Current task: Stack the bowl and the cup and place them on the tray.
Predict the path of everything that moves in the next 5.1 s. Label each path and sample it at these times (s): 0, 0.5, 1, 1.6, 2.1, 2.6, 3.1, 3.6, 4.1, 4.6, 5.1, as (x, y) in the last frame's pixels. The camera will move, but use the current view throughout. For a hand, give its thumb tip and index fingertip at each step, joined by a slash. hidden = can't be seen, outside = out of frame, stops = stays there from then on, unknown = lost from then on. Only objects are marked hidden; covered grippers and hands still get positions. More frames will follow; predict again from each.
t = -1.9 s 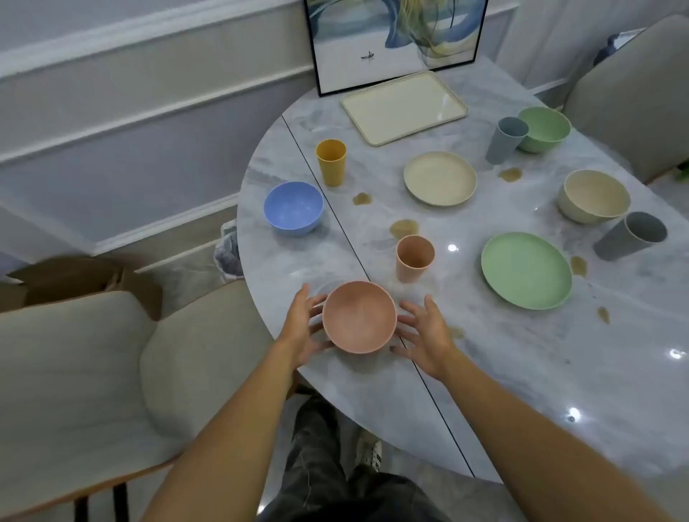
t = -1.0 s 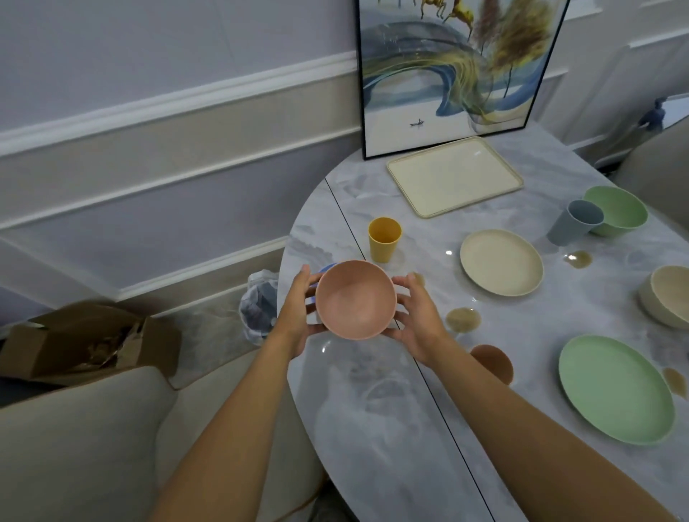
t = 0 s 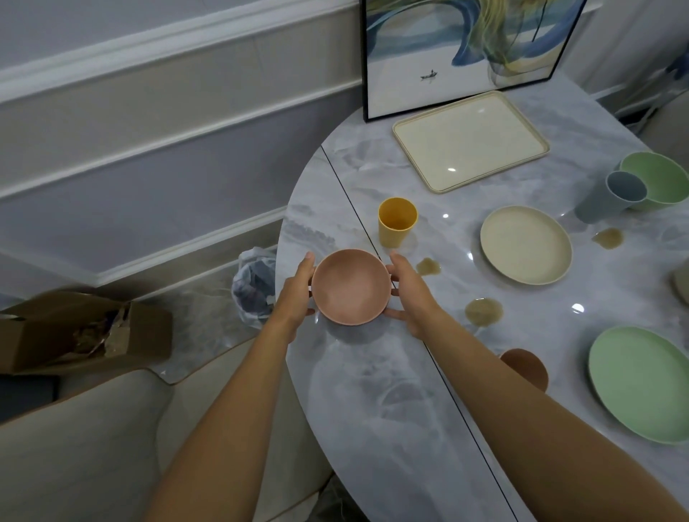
pink bowl: (351, 286) (358, 292) (390, 322) (403, 351) (406, 357) stops
yellow cup: (396, 222) (396, 222) (396, 222) (396, 222) (396, 222) (396, 222) (390, 224) (380, 229) (381, 233) (399, 218) (447, 198)
pink cup: (525, 369) (525, 369) (525, 369) (525, 369) (525, 369) (510, 306) (419, 187) (394, 211) (392, 219) (409, 200) (462, 182)
left hand: (308, 254)/(330, 269) (320, 257)/(339, 268) (365, 280)/(378, 293) (365, 318)/(373, 328) (367, 264)/(382, 277) (376, 245)/(367, 229) (401, 244)/(388, 208) (401, 239)/(396, 209) (398, 243)/(396, 215) (416, 223)/(409, 193) (462, 207)/(457, 176)
right hand: (392, 253)/(375, 270) (399, 260)/(380, 278) (443, 299)/(417, 312) (480, 327)/(466, 325) (522, 364)/(544, 329) (489, 315)/(518, 289) (405, 199)/(428, 164) (384, 227)/(395, 189) (381, 230)/(396, 196) (421, 186)/(438, 170) (595, 186)/(616, 176)

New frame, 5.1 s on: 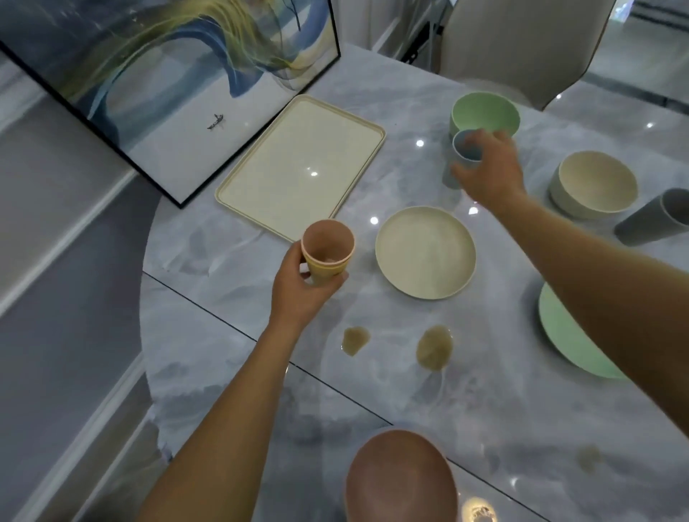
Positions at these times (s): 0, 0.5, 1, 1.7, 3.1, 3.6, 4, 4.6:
yellow cup: (325, 270) (346, 244) (372, 228) (494, 236) (563, 250) (487, 284) (340, 333) (245, 429)
pink cup: (328, 243) (362, 222) (397, 216) (526, 226) (594, 246) (520, 282) (356, 325) (239, 428)
blue-gray cup: (463, 155) (460, 161) (449, 182) (522, 222) (590, 241) (517, 273) (362, 313) (235, 420)
dark gray cup: (656, 217) (656, 217) (656, 217) (656, 217) (688, 225) (532, 265) (379, 304) (224, 399)
left hand: (347, 273)/(319, 240) (367, 253)/(344, 217) (384, 246)/(365, 211) (491, 260)/(481, 212) (545, 273)/(533, 225) (478, 301)/(466, 243) (359, 342)/(335, 297) (277, 411)/(230, 384)
right hand: (453, 169)/(464, 148) (454, 170)/(470, 140) (469, 192)/(482, 157) (516, 246)/(523, 204) outside (513, 273)/(518, 240) (368, 303)/(362, 253) (412, 412)/(401, 393)

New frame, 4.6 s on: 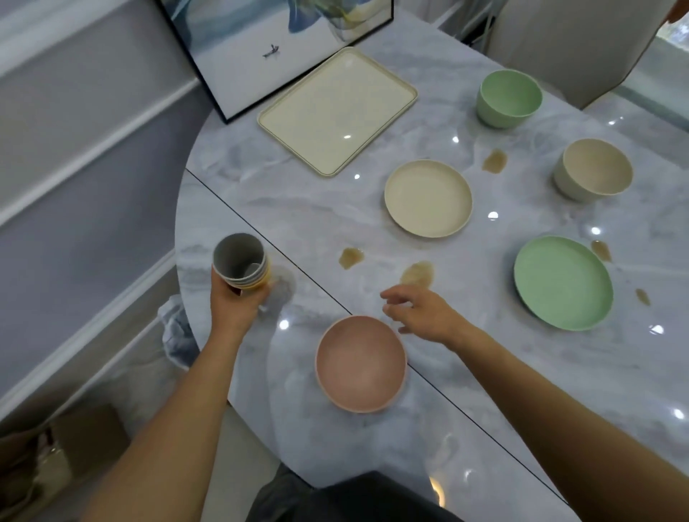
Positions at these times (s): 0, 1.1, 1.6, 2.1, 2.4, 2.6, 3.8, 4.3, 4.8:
pink bowl: (361, 364) (538, 205) (636, 145) (608, 158) (602, 162) (595, 141) (518, 80) (467, 69) (346, 60)
blue bowl: hidden (516, 245) (601, 182) (584, 189) (580, 192) (571, 174) (504, 110) (455, 104) (344, 96)
beige bowl: (593, 170) (593, 170) (593, 170) (593, 170) (584, 196) (576, 177) (500, 117) (451, 111) (342, 106)
green bowl: (509, 98) (509, 98) (509, 98) (509, 98) (509, 98) (509, 98) (493, 128) (446, 120) (342, 115)
yellow cup: (251, 284) (273, 276) stops
pink cup: (247, 281) (298, 266) hidden hidden hidden hidden hidden hidden hidden
blue-gray cup: (244, 277) (293, 263) hidden hidden hidden hidden hidden hidden hidden
left hand: (277, 284)/(243, 260) (520, 187)/(511, 173) (599, 134)/(607, 131) (575, 147)/(585, 150) (576, 148)/(584, 152) (566, 127)/(573, 128) (488, 66)/(487, 70) (437, 54)/(440, 57) (316, 49)/(321, 57)
right hand: (385, 305)/(380, 295) (585, 224)/(568, 223) (674, 169)/(680, 157) (643, 179)/(644, 168) (633, 184)/(636, 171) (622, 163)/(631, 147) (539, 99)/(539, 88) (492, 84)/(487, 78) (376, 68)/(368, 63)

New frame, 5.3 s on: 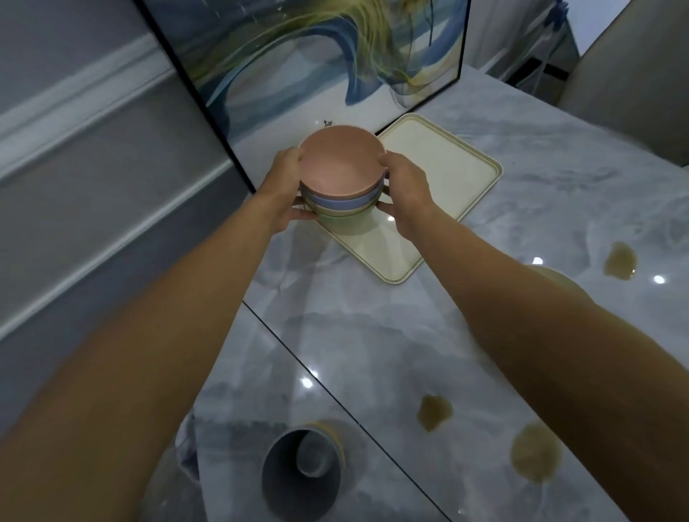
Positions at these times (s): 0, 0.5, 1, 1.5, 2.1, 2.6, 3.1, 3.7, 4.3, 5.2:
yellow cup: (331, 433) (331, 433) (331, 433) (318, 460) (378, 340) (395, 255) (395, 248) stops
pink cup: hidden hidden hidden (314, 497) (381, 355) (399, 248) (399, 237) stops
blue-gray cup: hidden hidden hidden (310, 500) (381, 353) (400, 243) (400, 231) stops
dark gray cup: (303, 473) (303, 473) (303, 473) (302, 471) (377, 321) (401, 216) (398, 211) stops
beige plate: (564, 282) (564, 282) (564, 282) (564, 282) (564, 282) (564, 282) (564, 282) (564, 282) (541, 324) (552, 313)
green plate: outside outside outside outside outside outside outside outside outside (588, 337)
left hand: (302, 156)/(316, 162) (271, 209)/(281, 210) (234, 407)/(273, 403) (274, 494)/(296, 463) (352, 317)/(367, 308) (383, 212)/(386, 218) (370, 252)/(379, 262) (489, 323)/(459, 302) (485, 349)/(484, 327) (482, 318)/(481, 303)
right hand: (377, 162)/(370, 159) (398, 190)/(398, 187) (392, 357)/(376, 346) (331, 480)/(328, 451) (409, 314)/(391, 318) (422, 201)/(411, 215) (489, 221)/(460, 237) outside outside (639, 342)/(627, 335)

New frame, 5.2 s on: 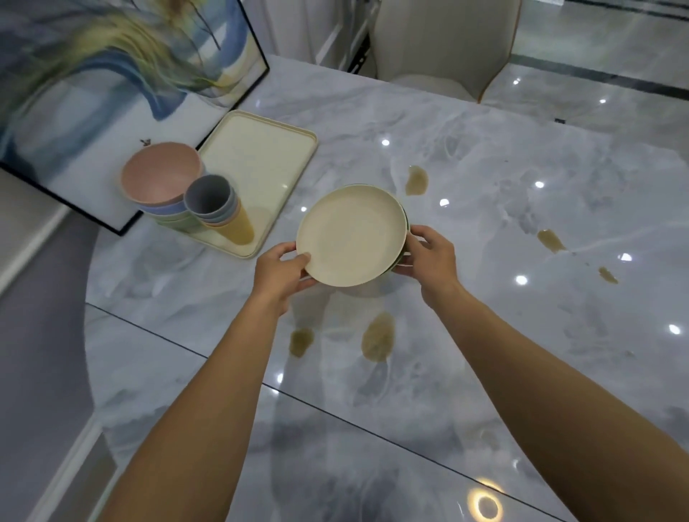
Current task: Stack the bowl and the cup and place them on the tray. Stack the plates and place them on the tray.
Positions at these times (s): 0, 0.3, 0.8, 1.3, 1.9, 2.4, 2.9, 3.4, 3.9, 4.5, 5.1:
beige plate: (352, 236) (323, 226) (301, 176) (249, 157) (248, 159) (248, 159) (248, 159) hidden hidden hidden hidden
green plate: (404, 245) (367, 234) (315, 217) (270, 188) hidden hidden hidden hidden hidden hidden hidden
left hand: (307, 258)/(304, 247) (287, 249)/(274, 235) (279, 256)/(280, 250) (291, 286)/(289, 264) (293, 284)/(288, 269) (372, 324)/(368, 328) (476, 425)/(493, 412) (615, 471)/(627, 471) outside outside outside
right hand: (404, 234)/(400, 233) (373, 219)/(365, 226) (339, 187)/(336, 180) (274, 166)/(280, 163) (352, 206)/(349, 204) (522, 336)/(509, 332) (645, 429)/(618, 421) outside outside outside outside

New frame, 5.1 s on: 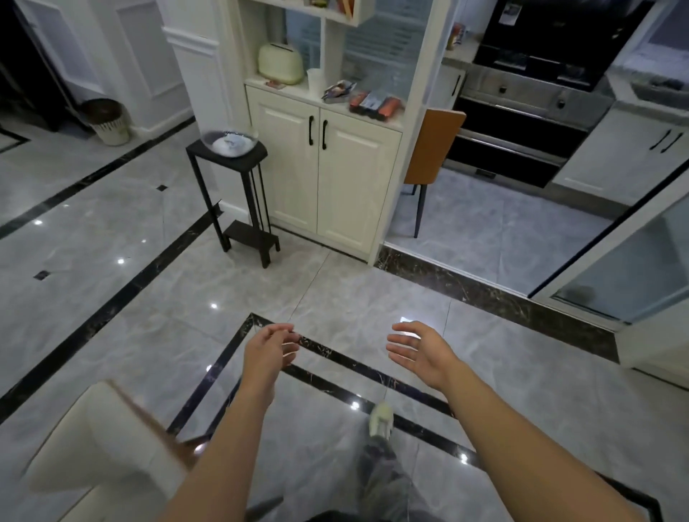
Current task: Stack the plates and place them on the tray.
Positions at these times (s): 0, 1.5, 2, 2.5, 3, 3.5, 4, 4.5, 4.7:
clear glass bowl with cloth: (230, 143) (230, 143) (232, 142) (217, 137) (146, 147) (15, 188) outside outside outside
left hand: (284, 336)/(293, 332) (190, 131)/(193, 139) (192, 124)/(205, 130) (180, 119)/(188, 124) (105, 143)/(105, 140) outside outside outside outside
right hand: (401, 327)/(391, 332) (265, 120)/(263, 131) (254, 116)/(253, 128) (234, 111)/(234, 121) (166, 122)/(156, 121) (29, 150)/(15, 150) outside outside outside

